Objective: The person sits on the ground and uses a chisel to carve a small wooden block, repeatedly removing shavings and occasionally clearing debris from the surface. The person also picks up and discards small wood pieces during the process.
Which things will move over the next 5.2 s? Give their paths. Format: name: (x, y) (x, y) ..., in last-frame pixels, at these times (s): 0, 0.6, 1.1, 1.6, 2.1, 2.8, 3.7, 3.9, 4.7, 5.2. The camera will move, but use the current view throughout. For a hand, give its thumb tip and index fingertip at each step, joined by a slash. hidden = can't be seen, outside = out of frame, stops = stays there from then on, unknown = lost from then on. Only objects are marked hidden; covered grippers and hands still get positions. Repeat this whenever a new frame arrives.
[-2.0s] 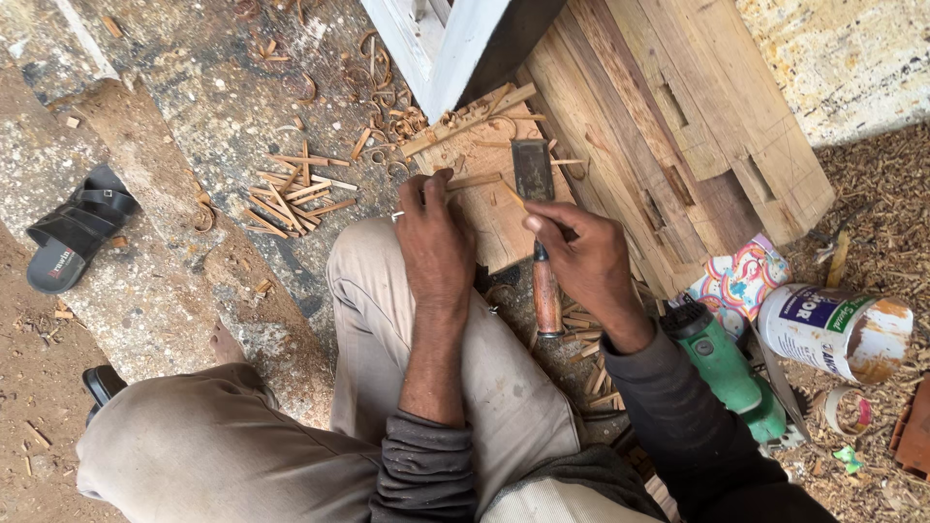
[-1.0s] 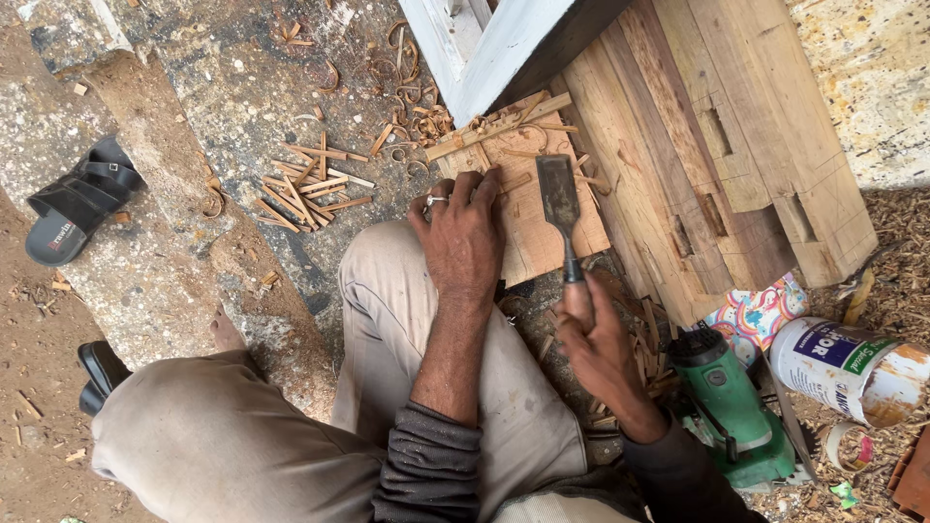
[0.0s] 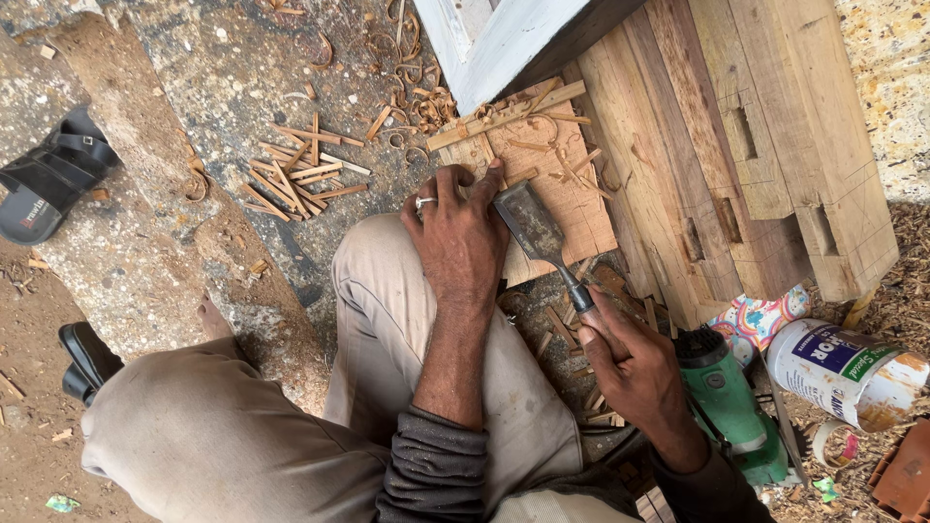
wide chisel with wooden handle: (565, 273) (553, 258) (576, 275) (551, 261) (526, 226) (593, 236) (575, 272) (564, 269) (540, 229) (578, 220)
left hand: (482, 205)/(494, 164) (479, 200)/(479, 156) (488, 201)/(471, 160) (490, 201)/(507, 189) (489, 203)/(505, 180) (505, 200)/(496, 193) (498, 206)/(494, 166) (488, 208)/(493, 163) (489, 207)/(503, 163) (493, 199)/(494, 173)
right hand: (585, 333)/(593, 289) (569, 303)/(576, 260) (600, 326)/(608, 286) (567, 312)/(575, 264) (539, 265)/(550, 221) (626, 299)/(609, 271) (595, 329)/(603, 290) (584, 324)/(591, 285) (552, 277)/(562, 235) (602, 267)/(585, 247)

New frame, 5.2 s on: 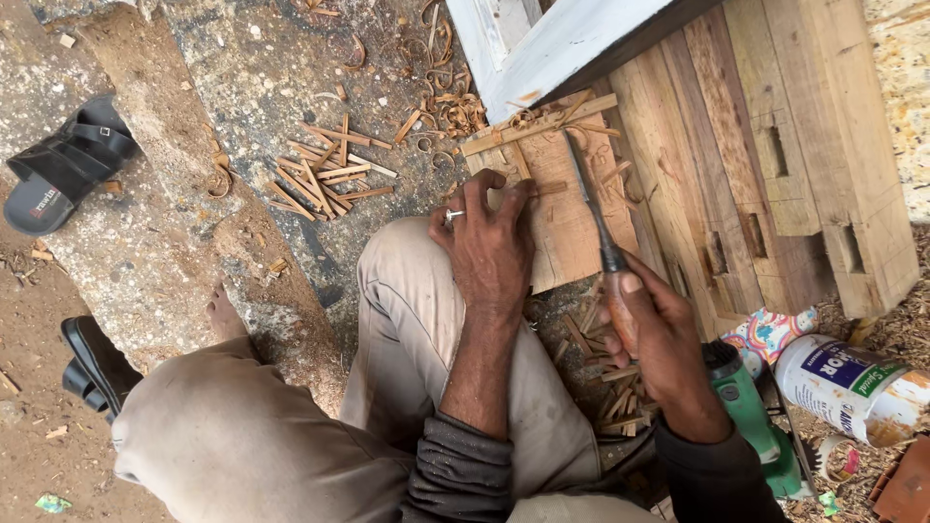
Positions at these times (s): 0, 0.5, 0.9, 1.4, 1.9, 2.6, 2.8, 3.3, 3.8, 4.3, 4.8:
wide chisel with wooden handle: (603, 232) (604, 282) (588, 274) (553, 210) (656, 244) (580, 267) (563, 226) (588, 268) (579, 267) (570, 251) (557, 221)
left hand: (521, 208)/(525, 183) (529, 211)/(531, 182) (518, 212)/(534, 182) (526, 214)/(542, 167) (537, 206)/(493, 148) (525, 208)/(540, 184) (524, 210)/(539, 175) (522, 211)/(543, 188) (519, 212)/(541, 177) (516, 218)/(538, 170) (521, 216)/(534, 162)
right hand: (629, 280)/(608, 259) (623, 335)/(632, 296) (607, 326)/(616, 287) (572, 267)/(583, 225) (663, 297)/(658, 263) (590, 312)/(602, 265) (577, 277)/(588, 237) (603, 321)/(613, 278) (589, 322)/(601, 274) (582, 303)/(592, 257) (571, 278)/(580, 235)

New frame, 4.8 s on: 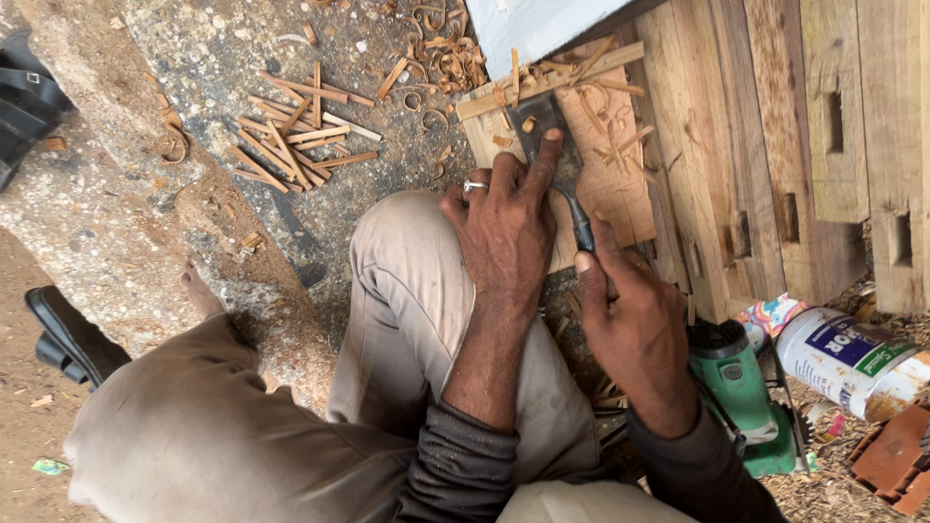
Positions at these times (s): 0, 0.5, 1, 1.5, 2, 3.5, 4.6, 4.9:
wide chisel with wooden handle: (573, 205) (647, 240) (625, 269) (594, 265) (585, 213) (631, 241) (611, 229) (611, 229)
small wooden peg: (529, 133) (531, 142) (527, 135) (526, 128) hidden (357, 129) (329, 92) (329, 92)
left hand: (531, 196)/(549, 135) (548, 189)/(535, 181) (528, 191)/(534, 150) (519, 193)/(539, 149) (522, 195)/(543, 147) (388, 170)/(345, 146) (530, 185)/(522, 169) (531, 178)/(525, 161)
right hand: (586, 271)/(598, 222) (676, 291)/(655, 256) (648, 327)/(653, 282) (608, 322)/(619, 275) (602, 280)/(610, 235) (611, 300)/(628, 256) (639, 320)/(642, 306) (632, 334)/(637, 316)

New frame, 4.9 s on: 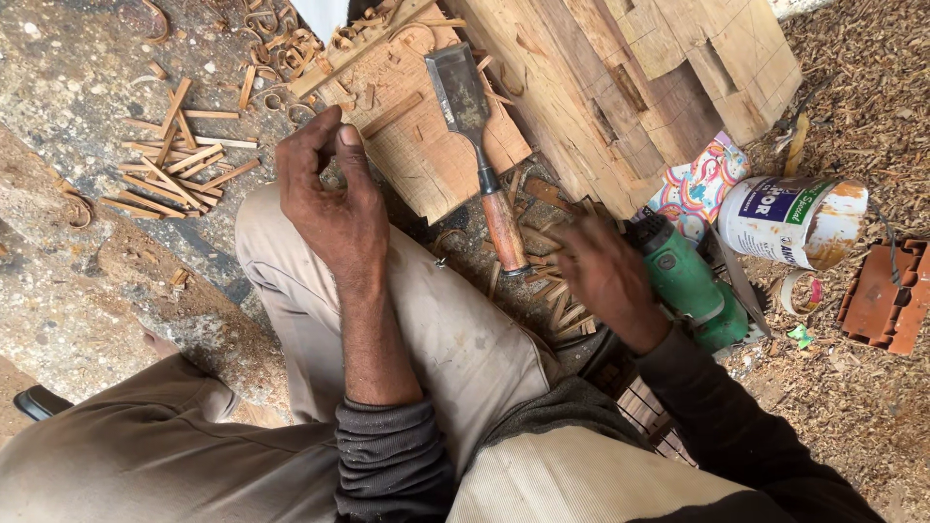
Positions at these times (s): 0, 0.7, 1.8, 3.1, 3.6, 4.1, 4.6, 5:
wide chisel with wooden handle: (482, 158) (482, 158) (482, 158) (478, 193) (474, 193) (473, 192) (463, 191) (444, 176)
small wooden peg: hidden (550, 257) (358, 96) (358, 90) (360, 91) (361, 89) (361, 91) (353, 85)
left hand: (348, 131)/(338, 116) (373, 142)/(374, 134) (390, 125)/(377, 131) (371, 144)/(371, 105) (371, 136)/(372, 108) (370, 140)/(373, 100) (378, 136)/(392, 124) (382, 140)/(396, 122)
right hand: (559, 260)/(558, 241) (570, 277)/(560, 262) (502, 228)/(521, 170) (533, 254)/(528, 211) (524, 254)/(520, 212) (518, 252)/(515, 209) (504, 257)/(501, 208) (472, 233)/(468, 185)

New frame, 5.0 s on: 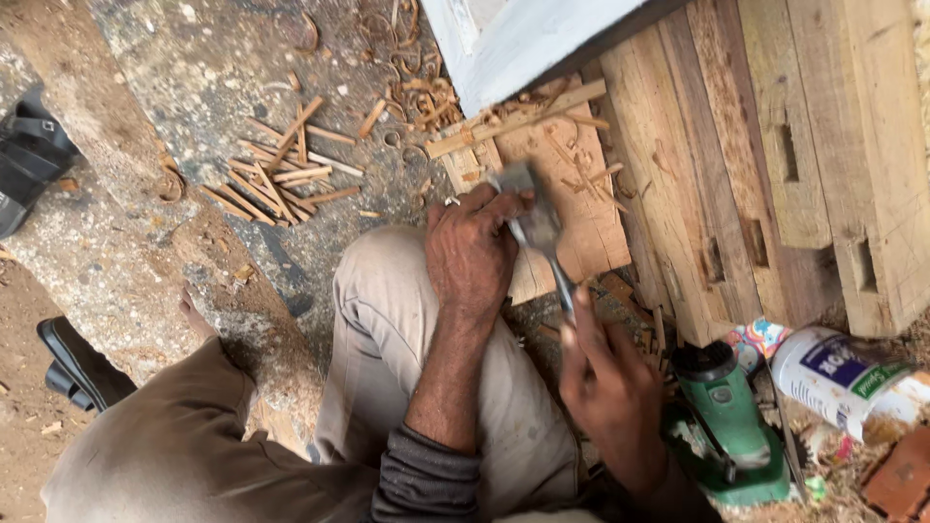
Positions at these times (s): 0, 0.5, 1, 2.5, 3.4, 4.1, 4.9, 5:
wide chisel with wooden handle: (558, 272) (572, 294) (556, 259) (610, 289) (583, 308) (560, 289) (609, 256) (615, 273)
small wooden peg: (494, 161) (501, 176) (496, 156) (500, 190) (500, 177) (497, 172) (499, 185) (501, 184)
left hand: (503, 217)/(525, 207) (495, 223)/(517, 212) (502, 220)/(522, 191) (517, 219)/(498, 225) (490, 229)/(502, 184) (501, 213)/(514, 195) (517, 222)/(503, 216) (516, 222)/(503, 217)
right hand: (565, 328)/(577, 286) (594, 364)/(604, 318) (573, 326)/(585, 280) (641, 353)/(632, 312) (608, 369)/(618, 328) (570, 346)/(586, 298) (646, 315)/(625, 278) (645, 333)/(634, 291)

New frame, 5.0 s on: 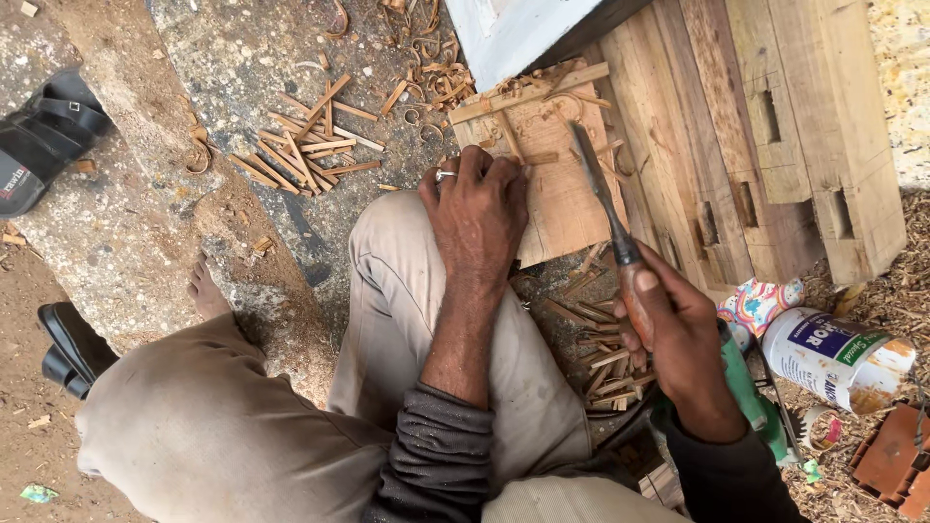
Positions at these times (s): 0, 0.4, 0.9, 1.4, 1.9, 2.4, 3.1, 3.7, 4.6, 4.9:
wide chisel with wooden handle: (615, 224) (599, 250) (584, 256) (579, 257) (560, 233) (563, 210) (618, 237) (589, 259) (564, 238) (544, 216)
left hand: (523, 173)/(511, 170) (514, 178)/(511, 141) (500, 180)/(512, 137) (502, 179)/(511, 136) (503, 172)/(519, 152) (527, 176)/(499, 130) (524, 173)/(506, 178) (510, 185)/(509, 145) (493, 187)/(514, 148) (495, 190)/(514, 148)
right hand: (642, 276)/(631, 245) (621, 307)/(630, 265) (609, 312)/(618, 272) (601, 312)/(609, 274) (573, 280)/(584, 238) (603, 244)/(585, 237) (657, 295)/(628, 269) (612, 316)/(619, 275) (586, 290)/(591, 251) (556, 258)/(566, 219)

